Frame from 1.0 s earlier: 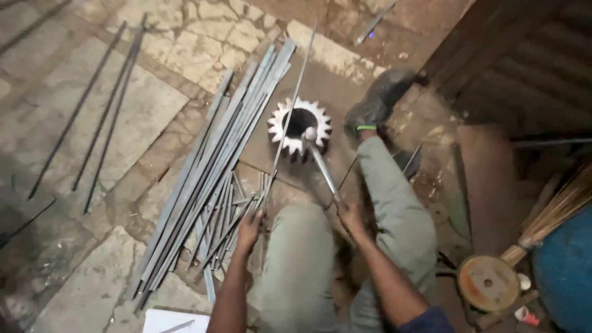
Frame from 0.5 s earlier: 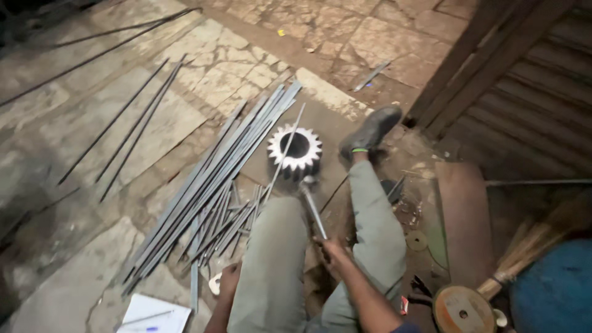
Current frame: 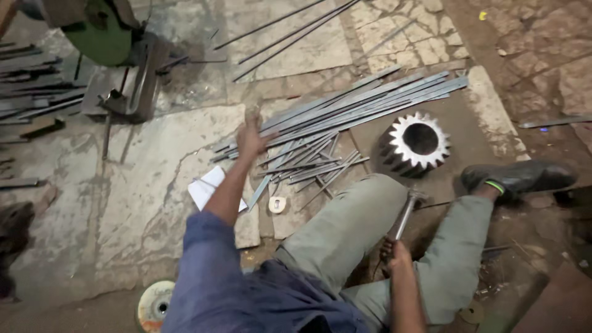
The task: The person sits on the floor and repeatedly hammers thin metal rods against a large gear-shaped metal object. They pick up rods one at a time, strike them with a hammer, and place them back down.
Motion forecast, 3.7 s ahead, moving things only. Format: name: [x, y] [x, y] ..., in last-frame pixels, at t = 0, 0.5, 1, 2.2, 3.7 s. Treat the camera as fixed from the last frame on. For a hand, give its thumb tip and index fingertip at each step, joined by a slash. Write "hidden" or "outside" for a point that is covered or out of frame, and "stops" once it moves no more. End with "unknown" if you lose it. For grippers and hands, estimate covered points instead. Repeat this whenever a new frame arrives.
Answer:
metal-handled hammer: [403, 224] [396, 220] [409, 225] [421, 218] [439, 230]
long thin flat metal rod: hidden hidden hidden [412, 129] [509, 122]
left hand: [278, 134]/[253, 115] [292, 138]/[279, 122] [288, 141]/[279, 128] [359, 165]/[358, 167] [501, 144]/[510, 168]
right hand: [385, 231]/[387, 237] [379, 233]/[384, 240] [401, 250]/[408, 242] [420, 233]/[425, 226] [452, 241]/[458, 240]

